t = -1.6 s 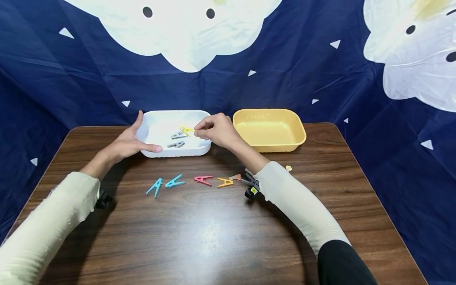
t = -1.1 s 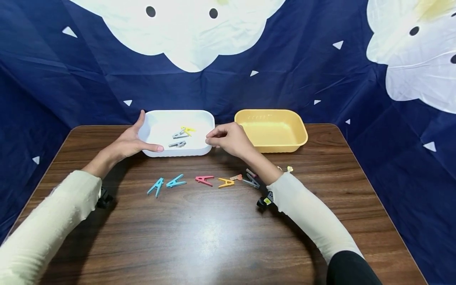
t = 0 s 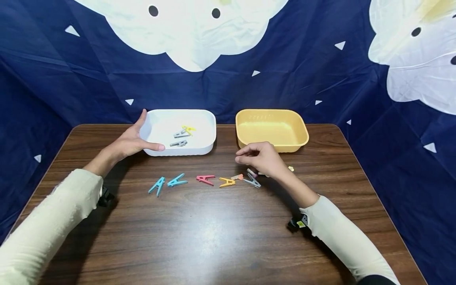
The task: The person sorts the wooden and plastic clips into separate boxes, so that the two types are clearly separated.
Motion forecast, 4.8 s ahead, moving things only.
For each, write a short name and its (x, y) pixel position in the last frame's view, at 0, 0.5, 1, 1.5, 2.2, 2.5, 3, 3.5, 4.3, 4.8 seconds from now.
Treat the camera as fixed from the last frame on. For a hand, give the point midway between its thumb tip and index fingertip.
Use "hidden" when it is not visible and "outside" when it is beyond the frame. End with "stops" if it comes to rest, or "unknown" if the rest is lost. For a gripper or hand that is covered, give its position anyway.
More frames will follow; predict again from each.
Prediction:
gray plastic clip: (253, 181) (253, 181) (252, 181) (251, 181) (248, 173) (244, 165) (236, 150) (226, 135) (210, 124) (199, 124)
right hand: (230, 159) (242, 168) (252, 184) (251, 186) (247, 177) (243, 170) (237, 154) (225, 140) (210, 128) (199, 128)

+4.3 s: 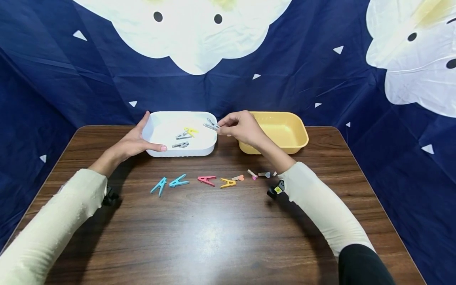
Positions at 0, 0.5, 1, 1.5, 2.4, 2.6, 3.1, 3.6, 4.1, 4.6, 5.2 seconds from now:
gray plastic clip: (212, 125) (201, 125) (196, 125) (193, 138) (193, 144) stops
right hand: (211, 130) (200, 130) (194, 128) (191, 128) (197, 138) (199, 142) (207, 154) (217, 166) (224, 176) (229, 187) (227, 187)

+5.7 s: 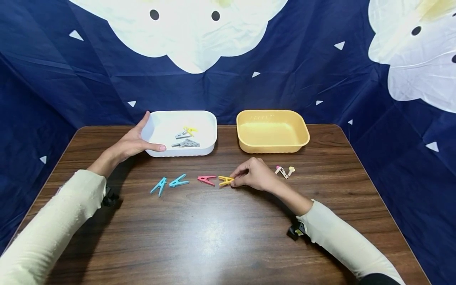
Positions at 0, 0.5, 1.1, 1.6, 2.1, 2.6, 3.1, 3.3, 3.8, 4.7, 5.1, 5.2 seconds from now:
orange-yellow plastic clip: (227, 181) (220, 162) (207, 145) (199, 129) (191, 123) (182, 120) (175, 120) (173, 136) (171, 140) stops
right hand: (224, 183) (217, 167) (205, 149) (198, 134) (190, 127) (180, 124) (173, 123) (172, 124) (178, 128) (184, 138) (188, 150) (190, 154)

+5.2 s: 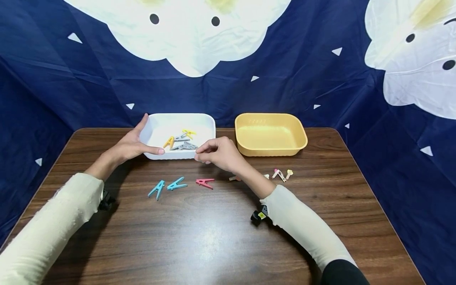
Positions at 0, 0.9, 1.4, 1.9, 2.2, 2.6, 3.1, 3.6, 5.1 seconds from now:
red plastic clip: (204, 183) (204, 183) (205, 183) (204, 182) (203, 181) (201, 176) (197, 161) (195, 148) (183, 141)
right hand: (189, 157) (203, 179) (204, 183) (204, 182) (203, 180) (201, 175) (198, 161) (196, 148) (180, 130)

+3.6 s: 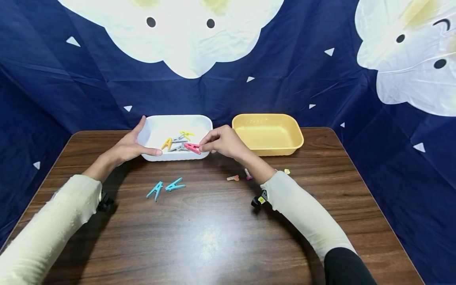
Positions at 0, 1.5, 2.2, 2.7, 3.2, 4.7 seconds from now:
red plastic clip: (192, 148) (180, 141) stops
right hand: (194, 148) (177, 131) (178, 143) (180, 155) (176, 175) (173, 189)

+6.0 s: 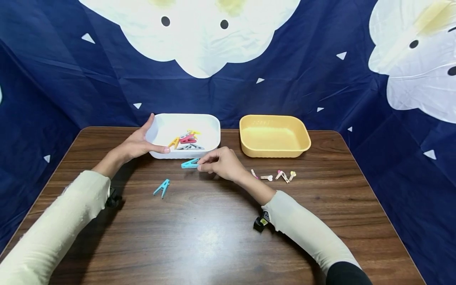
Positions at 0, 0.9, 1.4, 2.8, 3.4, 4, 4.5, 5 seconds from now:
blue plastic clip: (190, 164) (193, 138) (190, 127) (196, 139) stops
right hand: (191, 168) (194, 141) (189, 130) (187, 134) (184, 148) (175, 163) (169, 177) (164, 188)

